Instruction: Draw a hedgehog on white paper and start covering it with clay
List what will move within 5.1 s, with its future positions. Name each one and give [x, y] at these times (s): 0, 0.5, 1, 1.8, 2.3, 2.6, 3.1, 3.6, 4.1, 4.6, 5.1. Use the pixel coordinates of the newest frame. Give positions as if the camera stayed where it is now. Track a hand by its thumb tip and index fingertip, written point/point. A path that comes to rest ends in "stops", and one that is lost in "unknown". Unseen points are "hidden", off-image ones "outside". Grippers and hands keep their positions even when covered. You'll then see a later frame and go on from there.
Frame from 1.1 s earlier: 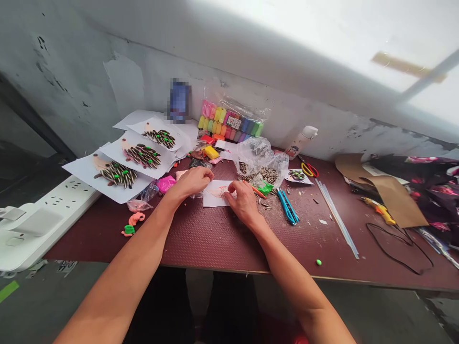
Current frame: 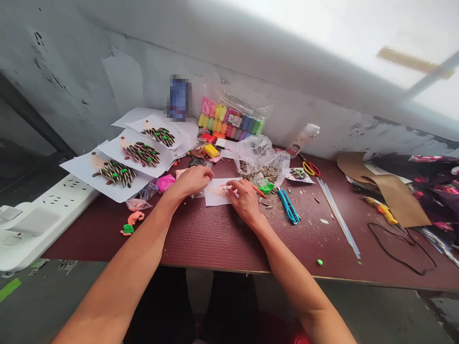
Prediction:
left hand: [205, 178]/[212, 180] [205, 178]/[212, 180] [206, 178]/[212, 180] [210, 180]/[216, 181] [209, 180]/[216, 181] [210, 180]/[216, 181] [208, 193]/[216, 181] stops
right hand: [230, 189]/[225, 187] [228, 192]/[222, 192] [229, 193]/[223, 191] [228, 193]/[221, 193] [224, 196]/[217, 196] [228, 192]/[218, 192] [236, 192]/[224, 194] [233, 198]/[220, 198] [233, 196]/[218, 194] [225, 195]/[223, 196] [226, 193]/[220, 192]

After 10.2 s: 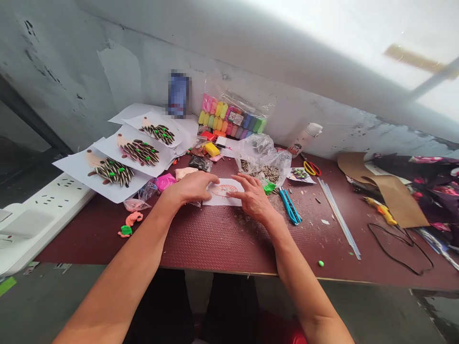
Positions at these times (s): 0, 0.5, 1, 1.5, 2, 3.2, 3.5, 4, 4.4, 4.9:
small clear bag of white clay: hidden hidden hidden hidden [209, 177] [222, 182] [223, 181] [223, 180] [213, 173] [213, 164]
left hand: [206, 194]/[218, 183] [205, 194]/[218, 183] [205, 194]/[217, 183] [208, 193]/[218, 183] [218, 162]/[217, 164] [225, 183]/[230, 175] [224, 184]/[228, 172] [227, 183]/[226, 175] [214, 165]/[217, 166] [206, 163]/[212, 156]
right hand: [240, 194]/[225, 196] [244, 191]/[228, 190] [247, 189]/[233, 187] [244, 191]/[231, 190] [231, 189]/[230, 193] [228, 190]/[225, 180] [228, 188]/[226, 184] [227, 188]/[226, 190] [235, 182]/[233, 182] [225, 185]/[223, 185]

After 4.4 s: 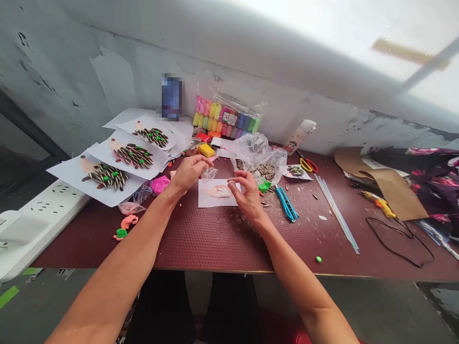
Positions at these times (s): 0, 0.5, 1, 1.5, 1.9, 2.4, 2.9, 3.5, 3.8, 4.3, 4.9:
small piece of white clay: [230, 183] [221, 186] [220, 188] hidden hidden hidden hidden [217, 191] [217, 191] [217, 191] hidden
left hand: [209, 165]/[213, 167] [201, 164]/[208, 156] [203, 165]/[213, 163] [205, 180]/[217, 178] [206, 182]/[216, 181] [206, 182]/[217, 183] [207, 182]/[216, 183] [206, 181]/[216, 182] [207, 182]/[217, 181] [207, 196]/[217, 185] [207, 195]/[219, 184]
right hand: [230, 182]/[229, 181] [221, 185]/[219, 185] [221, 186]/[219, 189] [223, 193]/[219, 190] [225, 193]/[220, 187] [226, 193]/[217, 186] [223, 196]/[215, 193] [230, 191]/[218, 187] [227, 193]/[217, 192] [225, 194]/[219, 194] [230, 194]/[216, 189]

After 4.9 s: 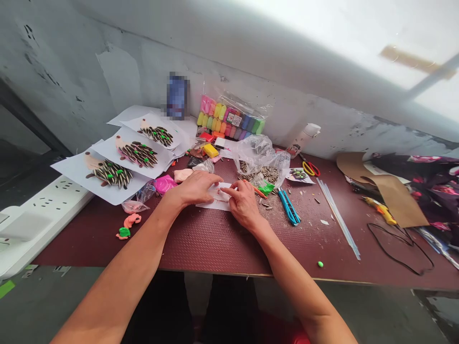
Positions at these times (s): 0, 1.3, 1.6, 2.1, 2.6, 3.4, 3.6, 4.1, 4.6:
right hand: [232, 195]/[218, 189] [227, 194]/[218, 188] [223, 195]/[215, 191] [223, 199]/[219, 198] [229, 195]/[222, 196] stops

